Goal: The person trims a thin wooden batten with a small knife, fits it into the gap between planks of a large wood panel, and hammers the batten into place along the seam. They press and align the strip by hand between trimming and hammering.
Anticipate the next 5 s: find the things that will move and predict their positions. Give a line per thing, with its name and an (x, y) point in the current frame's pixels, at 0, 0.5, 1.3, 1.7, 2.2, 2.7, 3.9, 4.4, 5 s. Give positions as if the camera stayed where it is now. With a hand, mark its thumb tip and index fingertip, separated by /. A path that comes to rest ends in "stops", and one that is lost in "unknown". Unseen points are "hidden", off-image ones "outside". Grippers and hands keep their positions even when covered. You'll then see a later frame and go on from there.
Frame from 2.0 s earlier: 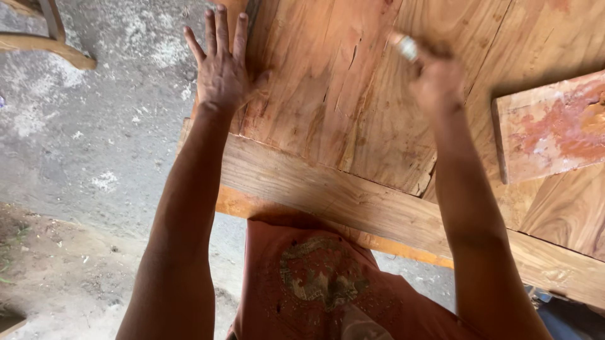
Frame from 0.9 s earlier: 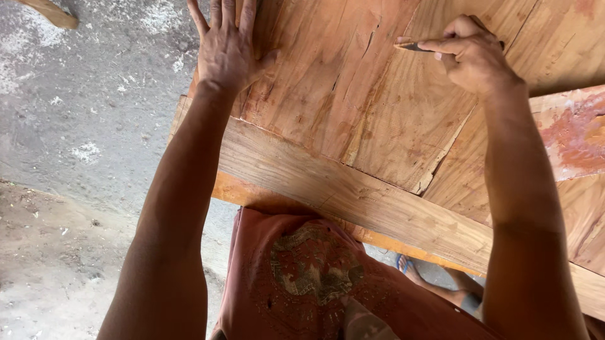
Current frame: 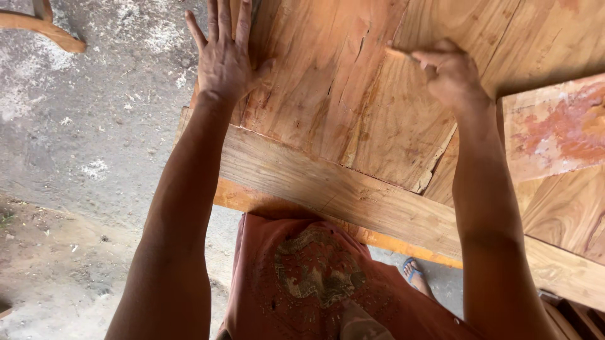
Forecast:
small knife with a dark handle: (416, 57) (416, 41) (422, 41) (416, 51) (419, 58) (410, 128) (411, 130) (426, 147) (394, 252)
left hand: (275, 60)/outside (274, 57)/outside (276, 50)/outside (278, 53)/outside (280, 54)/outside (286, 62)/(259, 13) unknown
right hand: (428, 55)/(420, 47) (428, 46)/(418, 40) (432, 47)/(421, 41) (423, 58)/(411, 46) (419, 66)/(407, 67) (417, 138)/(413, 124) (419, 127)/(408, 118) (425, 156)/(414, 135) (394, 258)/(395, 250)

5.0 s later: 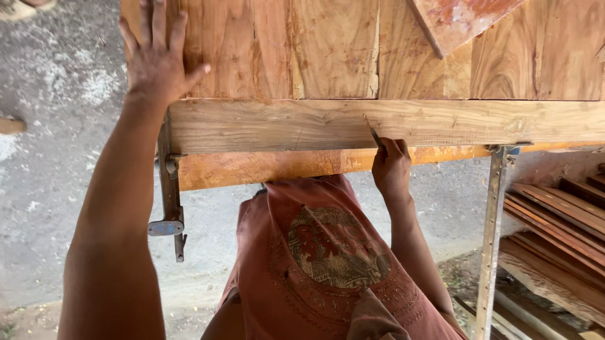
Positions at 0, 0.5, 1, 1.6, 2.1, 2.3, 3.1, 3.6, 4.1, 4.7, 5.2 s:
small knife with a dark handle: (379, 142) (410, 121) (515, 23) outside (396, 77) (378, 81) (329, 82) (323, 85) (322, 91) (322, 100) (351, 92)
left hand: (208, 66)/(179, 9) (265, 125)/(243, 105) (243, 96)/(243, 107) (243, 87)/(239, 98) (243, 91)/(237, 95) (244, 89)/(236, 94) (243, 92)/(239, 99) (244, 94)/(239, 99) (244, 92)/(239, 97) stops
right hand: (382, 147)/(379, 139) (415, 125)/(412, 115) (518, 25)/(514, 16) outside (409, 80)/(402, 75) (388, 86)/(380, 79) (344, 86)/(330, 82) (338, 91)/(321, 87) (338, 93)/(324, 87) (338, 105)/(328, 92) (362, 97)/(350, 85)

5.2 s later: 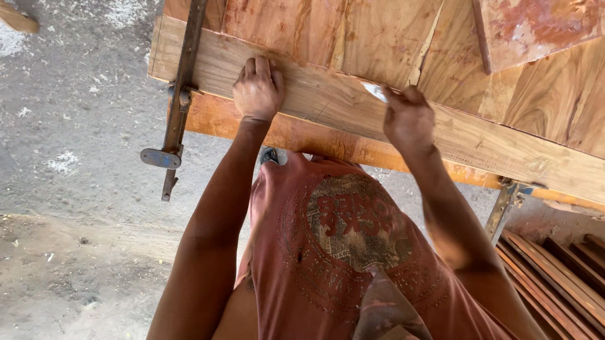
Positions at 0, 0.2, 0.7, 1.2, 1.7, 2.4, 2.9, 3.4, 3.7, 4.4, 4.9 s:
small knife with a dark handle: (384, 95) (392, 99) (392, 105) (369, 97) (347, 106) (333, 92) (390, 95) (410, 107) (405, 107) (389, 108) (351, 101)
left hand: (272, 63)/(266, 68) (272, 64)/(267, 68) (288, 94)/(269, 70) (272, 115)/(264, 85) (270, 114)/(268, 84) (272, 112)/(275, 79) (271, 112)/(280, 78) (274, 114)/(282, 76) (275, 116)/(279, 78) stops
right hand: (393, 104)/(385, 88) (396, 108)/(390, 91) (390, 121)/(393, 98) (357, 113)/(366, 98) (335, 111)/(343, 97) (334, 104)/(340, 87) (392, 98)/(383, 87) (409, 103)/(399, 96) (404, 103)/(392, 92) (373, 119)/(379, 105) (350, 110)/(356, 104)

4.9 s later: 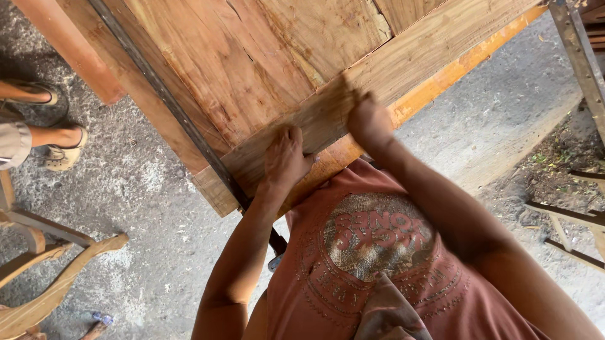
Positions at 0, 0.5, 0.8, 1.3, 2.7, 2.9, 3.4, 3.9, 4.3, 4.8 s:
small knife with a dark handle: (355, 93) (361, 89) (352, 91) (380, 69) (392, 67) (385, 63) (387, 60) (402, 52) (415, 55) (376, 80)
left hand: (316, 158)/(296, 137) (317, 158)/(296, 136) (317, 158)/(296, 134) (318, 158)/(295, 132) (347, 142)/(334, 115) (354, 133)/(340, 115) stops
right hand: (362, 101)/(360, 91) (360, 103)/(354, 93) (355, 103)/(350, 94) (385, 84)/(380, 72) (400, 71)/(382, 65) (388, 65)/(369, 66) (386, 54)/(368, 66) (399, 49)/(382, 58) (409, 52)/(393, 56) (377, 103)/(371, 84)

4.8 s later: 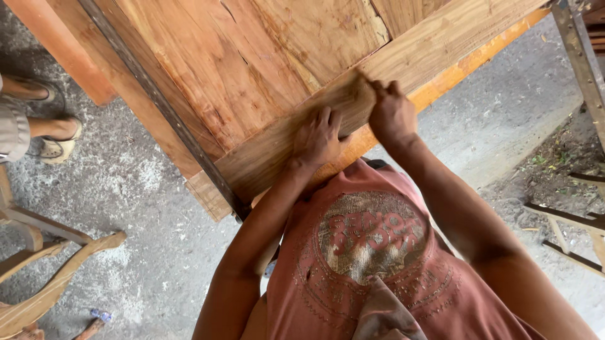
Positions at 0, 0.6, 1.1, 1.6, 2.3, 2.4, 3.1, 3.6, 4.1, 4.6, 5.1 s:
small knife with a dark handle: (373, 84) (357, 81) (442, 53) (433, 79) (447, 79) (455, 84) (464, 73) (399, 70) (399, 72) (412, 54) (409, 51)
left hand: (350, 138)/(336, 118) (348, 136)/(333, 118) (346, 136)/(330, 115) (339, 135)/(325, 118) (330, 135)/(318, 119) (329, 136)/(317, 119) (342, 137)/(325, 118) (352, 139)/(333, 117) stops
right hand: (374, 107)/(368, 88) (368, 96)/(361, 76) (443, 78)/(440, 52) (428, 99)/(437, 78) (445, 88)/(452, 74) (458, 89)/(465, 75) (464, 86)/(461, 76) (414, 76)/(398, 68) (408, 63)/(386, 65) (411, 48)/(395, 53) (411, 48)/(397, 53)

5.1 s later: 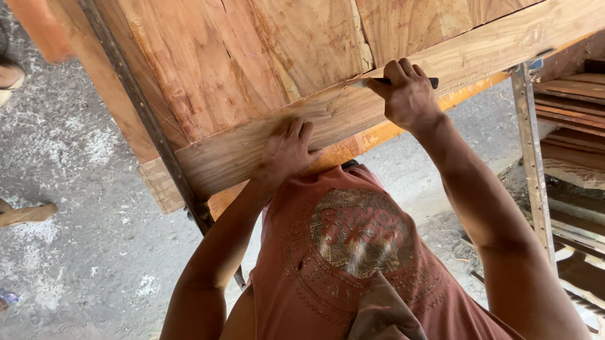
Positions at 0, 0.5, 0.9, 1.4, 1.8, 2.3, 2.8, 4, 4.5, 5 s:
small knife with a dark handle: (384, 83) (371, 93) (383, 90) (374, 99) (372, 74) (377, 59) (367, 62) (449, 35) outside outside
left hand: (322, 153)/(307, 127) (321, 153)/(306, 128) (320, 153)/(306, 129) (321, 153)/(307, 126) (321, 153)/(308, 127) (321, 154)/(307, 126) (321, 152)/(307, 125) (293, 113)/(289, 119) (286, 114)/(282, 121) (287, 114)/(284, 121)
right hand: (386, 81)/(373, 82) (377, 113)/(371, 94) (378, 113)/(378, 94) (385, 106)/(380, 95) (376, 85)/(370, 74) (382, 68)/(371, 56) (371, 68)/(360, 55) (450, 47)/(441, 32) (458, 1)/outside outside

